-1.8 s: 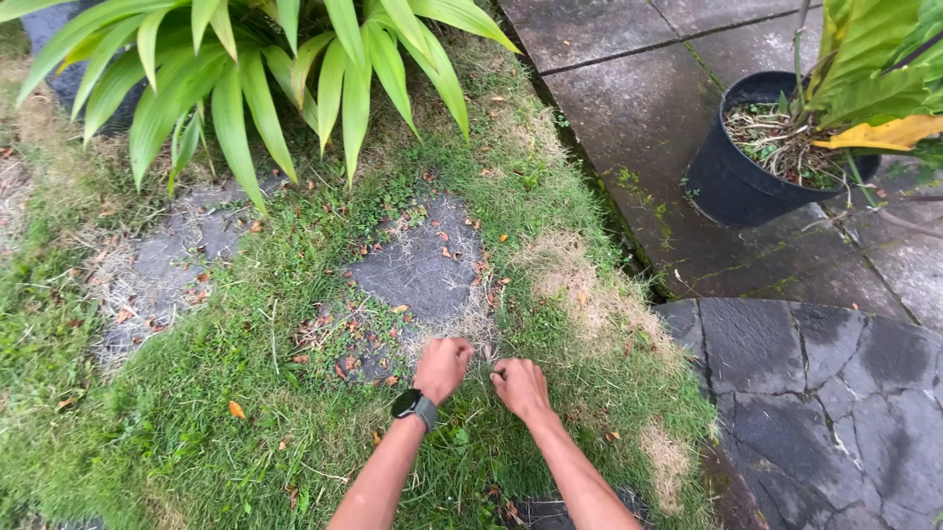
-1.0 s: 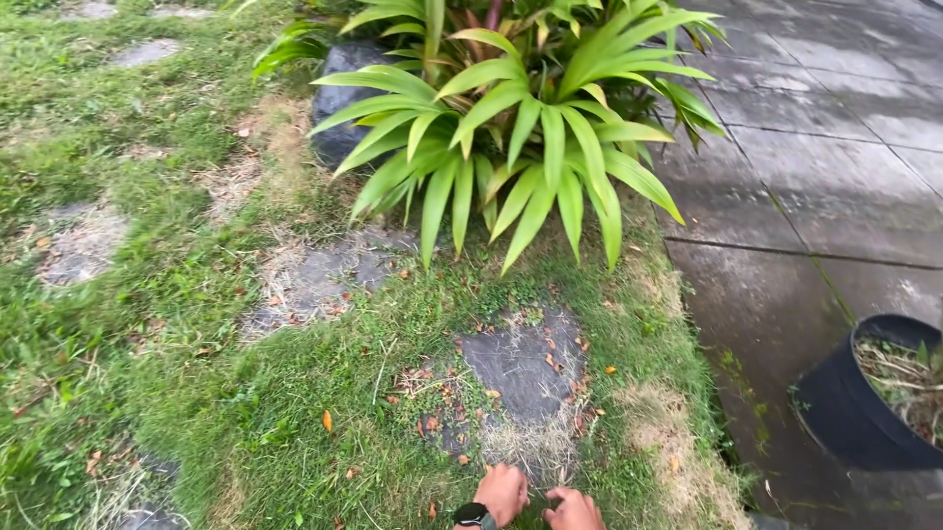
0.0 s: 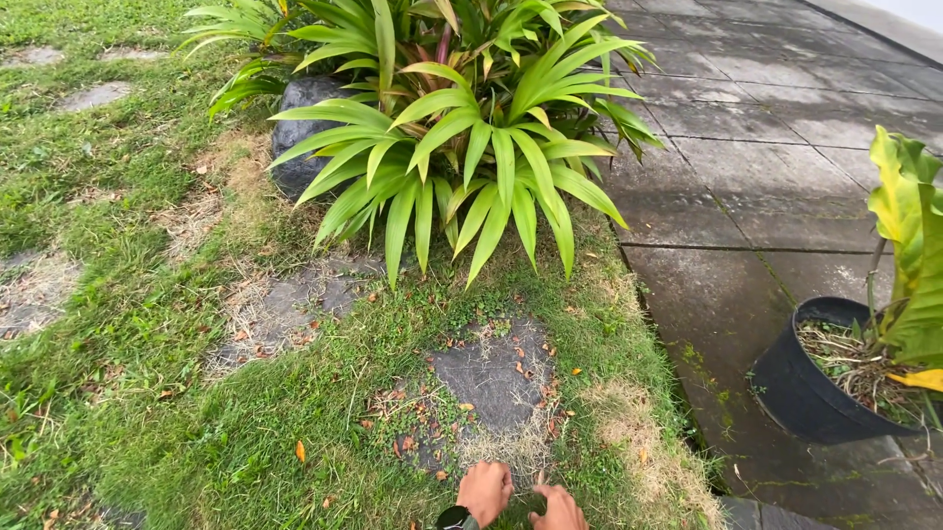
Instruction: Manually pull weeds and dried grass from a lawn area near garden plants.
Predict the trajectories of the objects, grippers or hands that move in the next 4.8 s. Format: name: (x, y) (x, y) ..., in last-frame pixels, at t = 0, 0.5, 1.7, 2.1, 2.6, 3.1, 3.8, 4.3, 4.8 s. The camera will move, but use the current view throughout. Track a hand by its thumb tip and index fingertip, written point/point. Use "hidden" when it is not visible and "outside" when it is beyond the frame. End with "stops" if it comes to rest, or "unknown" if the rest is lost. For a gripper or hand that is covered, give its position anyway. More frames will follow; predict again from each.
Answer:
left hand: (504, 488)/(504, 486) (494, 515)/(496, 512) (454, 521)/(456, 495) (440, 506)/(445, 513) (445, 460)/(443, 462) (454, 501)/(453, 491) (449, 378)/(442, 370) (467, 328)/(468, 302) (450, 301)/(449, 300)
right hand: (535, 517)/(536, 489) (539, 508)/(536, 505) (516, 513)/(510, 512) (517, 483)/(513, 478) (496, 506)/(485, 508) (482, 451)/(486, 444) (506, 342)/(516, 336) (494, 314)/(515, 301) (465, 332)/(477, 318)

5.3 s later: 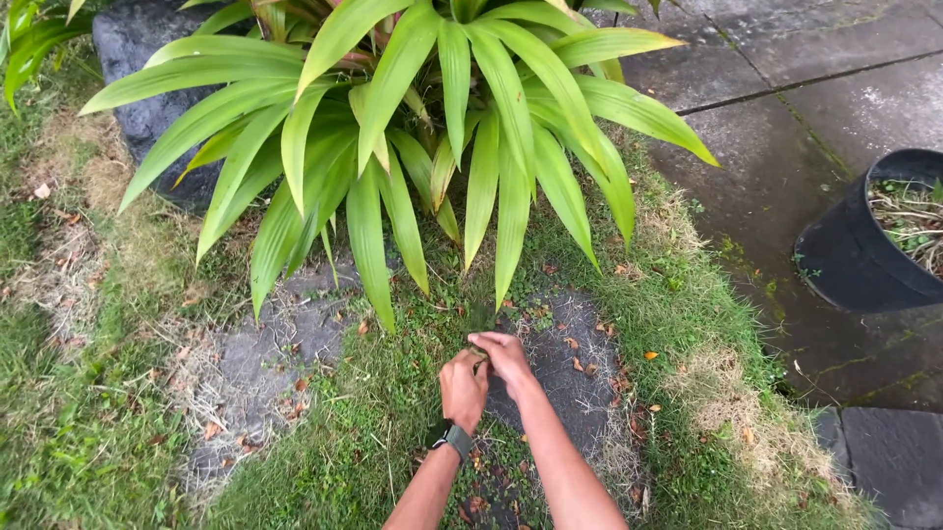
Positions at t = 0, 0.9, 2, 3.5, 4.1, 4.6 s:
left hand: (483, 366)/(483, 356) (440, 362)/(443, 340) (506, 349)/(507, 344) (456, 351)/(459, 350) (487, 387)/(490, 380) (509, 384)/(508, 378)
right hand: (474, 338)/(470, 339) (543, 327)/(555, 298) (527, 304)/(533, 288) (494, 452)/(489, 424) (509, 407)/(510, 406) (508, 377)/(512, 344)

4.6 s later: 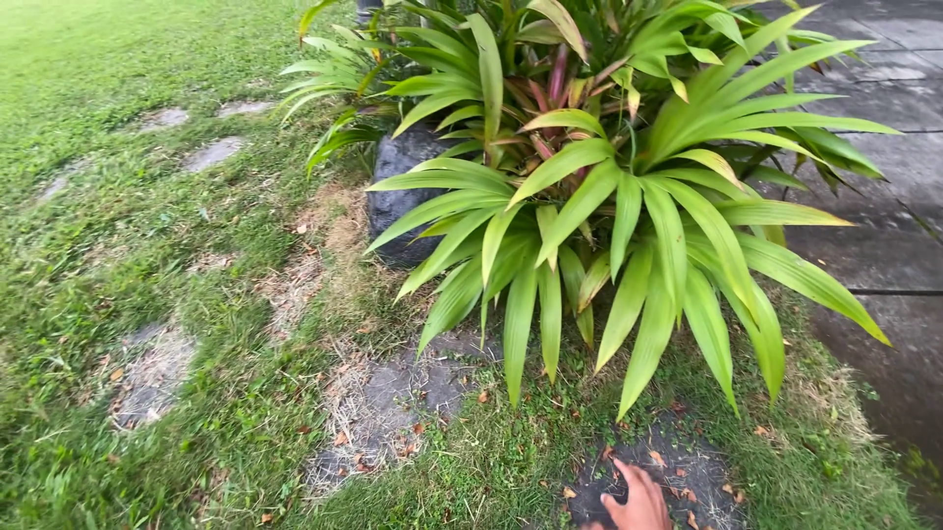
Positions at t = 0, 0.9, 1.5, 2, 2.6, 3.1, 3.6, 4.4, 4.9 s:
left hand: (608, 506)/(609, 501) (529, 471)/(529, 471) (523, 472)/(518, 444) (514, 468)/(516, 465) (524, 466)/(519, 429) (510, 459)/(511, 459) (513, 442)/(507, 412) (491, 429)/(490, 425) (479, 491)/(486, 469)
right hand: (610, 495)/(622, 463) (569, 477)/(580, 448) (556, 460)/(558, 460) (609, 481)/(616, 466) (595, 488)/(598, 480) (550, 452)/(566, 429) (569, 442)/(565, 438) (545, 449)/(541, 439) (536, 426)/(528, 412)

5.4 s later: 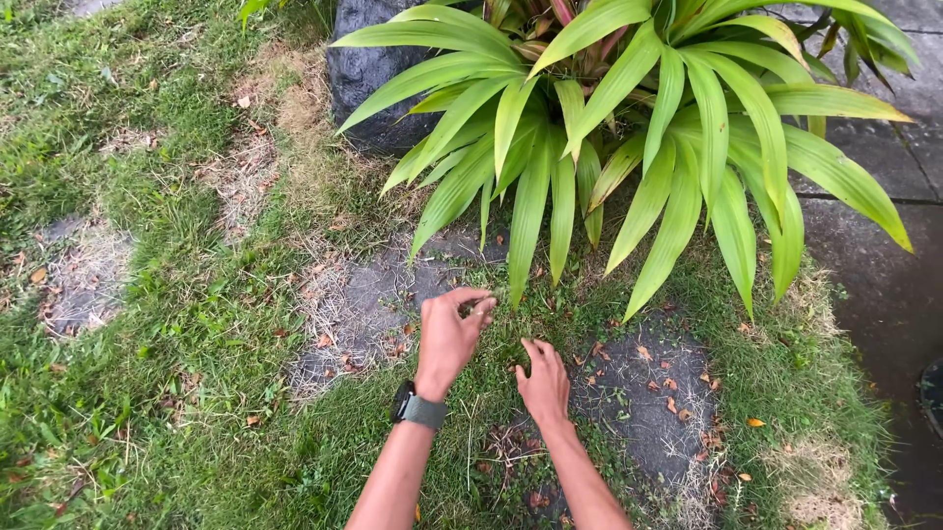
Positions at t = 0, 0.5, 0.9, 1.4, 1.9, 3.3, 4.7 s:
tuft of grass: (483, 300) (476, 345) (519, 410) hidden hidden hidden hidden
left hand: (484, 305)/(488, 297) (469, 348)/(485, 337) (525, 423)/(528, 410) (470, 374)/(459, 340) (451, 371)/(457, 362) (451, 378)/(452, 376) (427, 385)/(432, 387)
right hand: (520, 369)/(527, 340) (536, 359)/(530, 351) (530, 311)/(523, 300) (497, 365)/(502, 337) (510, 357)/(506, 353) (492, 344)/(500, 324) (470, 406)/(475, 380)

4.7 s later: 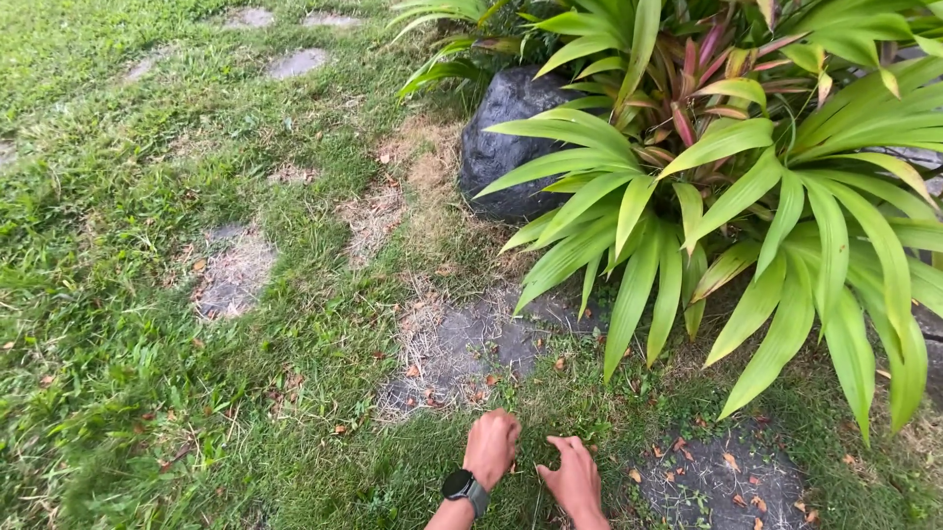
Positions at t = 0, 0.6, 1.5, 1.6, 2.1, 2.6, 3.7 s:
left hand: (507, 434)/(510, 436) (525, 487)/(532, 476) (577, 467)/(576, 441) (561, 491)/(569, 456) (576, 482)/(580, 484) (539, 450)/(536, 446) (498, 402)/(503, 400)
right hand: (542, 466)/(549, 441) (592, 423)/(589, 418) (608, 455)/(600, 448) (620, 438)/(612, 431) (621, 387)/(628, 374) (617, 407)/(612, 401) (524, 453)/(529, 429)

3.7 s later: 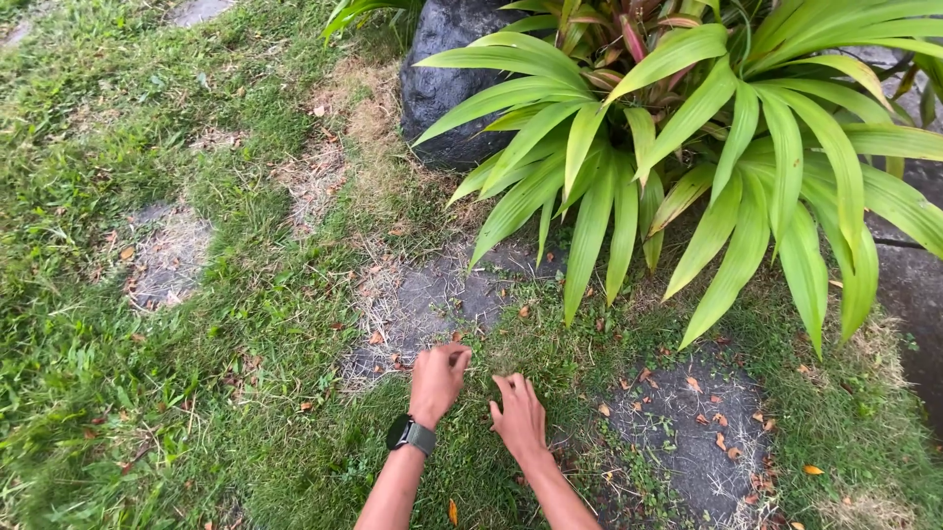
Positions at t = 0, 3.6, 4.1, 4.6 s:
left hand: (461, 356)/(467, 354) (520, 425)/(515, 395) unknown
right hand: (494, 402)/(498, 377) (531, 420)/(528, 418) unknown

